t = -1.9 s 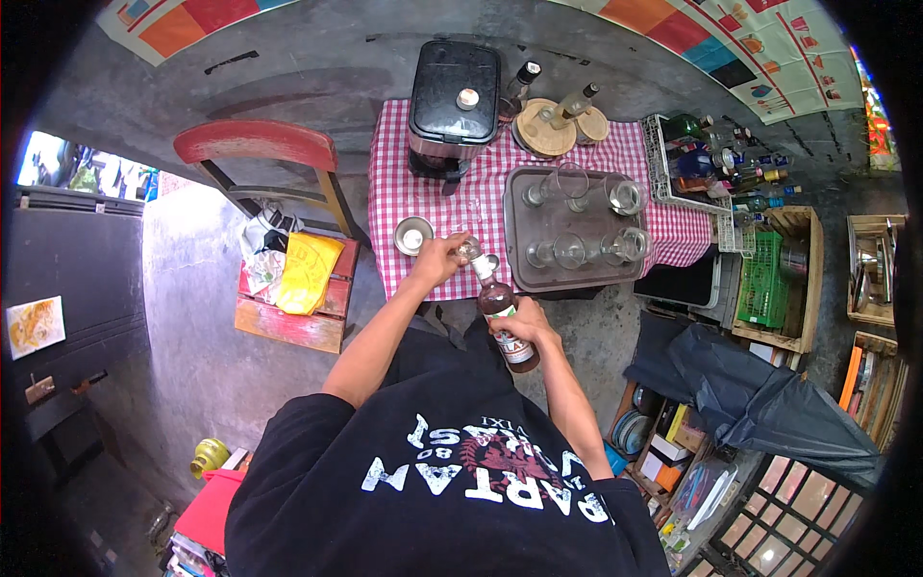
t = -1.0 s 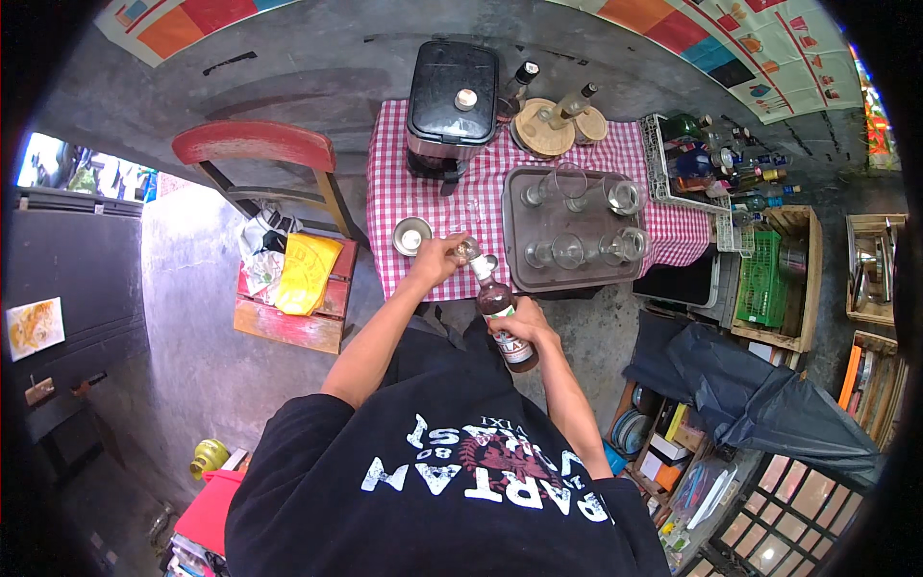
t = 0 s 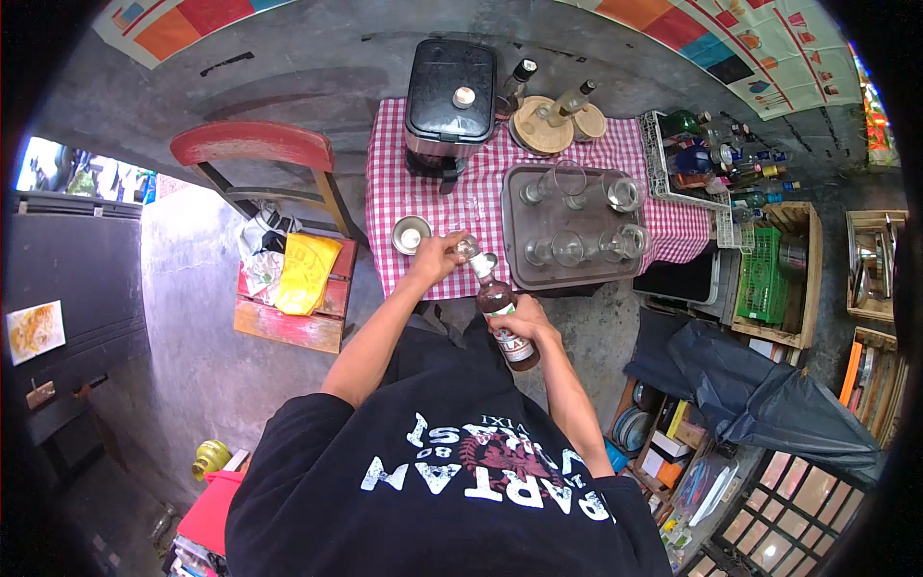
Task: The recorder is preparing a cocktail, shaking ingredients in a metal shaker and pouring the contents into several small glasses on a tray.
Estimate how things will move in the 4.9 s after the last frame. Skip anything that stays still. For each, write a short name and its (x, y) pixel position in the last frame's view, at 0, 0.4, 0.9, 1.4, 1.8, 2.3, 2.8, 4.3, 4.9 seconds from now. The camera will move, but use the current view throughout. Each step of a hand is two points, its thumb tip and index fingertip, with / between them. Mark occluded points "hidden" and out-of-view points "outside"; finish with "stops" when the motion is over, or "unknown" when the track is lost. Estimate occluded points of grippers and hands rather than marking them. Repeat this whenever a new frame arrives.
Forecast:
labeled glass liquor bottle: (503, 316) (504, 315) (503, 316) (504, 316) (504, 316) (503, 316) (503, 317) (487, 306) (526, 248)

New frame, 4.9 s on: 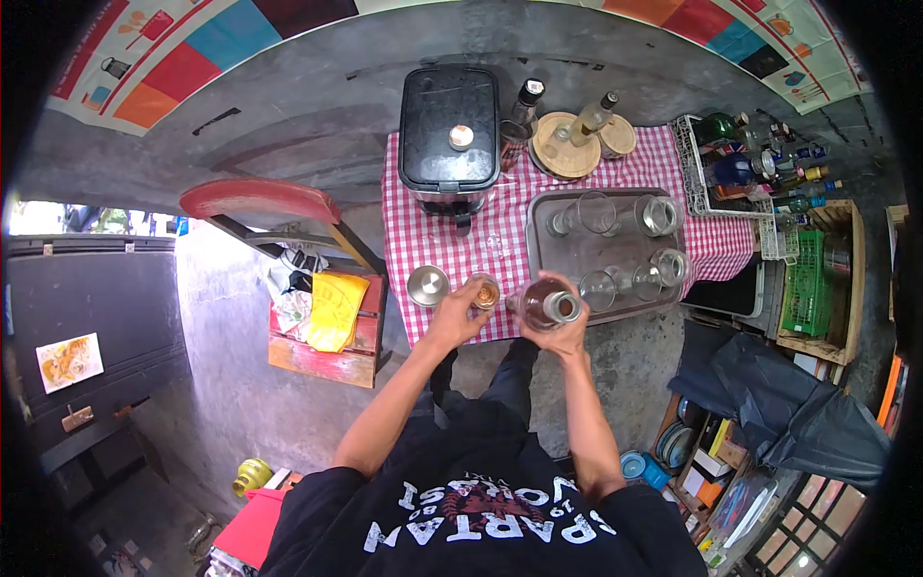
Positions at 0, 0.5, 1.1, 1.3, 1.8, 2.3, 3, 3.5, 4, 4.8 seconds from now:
labeled glass liquor bottle: (545, 304) (515, 232) stops
small clear measuring glass: (483, 293) (482, 295) (484, 292) (484, 292) (488, 286) (485, 291) (454, 295) stops
left hand: (488, 314)/(483, 278) (483, 327)/(476, 284) (416, 319)/(397, 290) (423, 309)/(399, 273) (440, 297)/(415, 256) (452, 315)/(428, 280) (449, 312)/(436, 269) stops
right hand: (519, 316)/(545, 275) (491, 245)/(517, 223) (506, 270)/(549, 239) (484, 305)/(522, 269) (482, 296)/(500, 273) (478, 299)/(498, 274) (454, 306)/(464, 278) stops

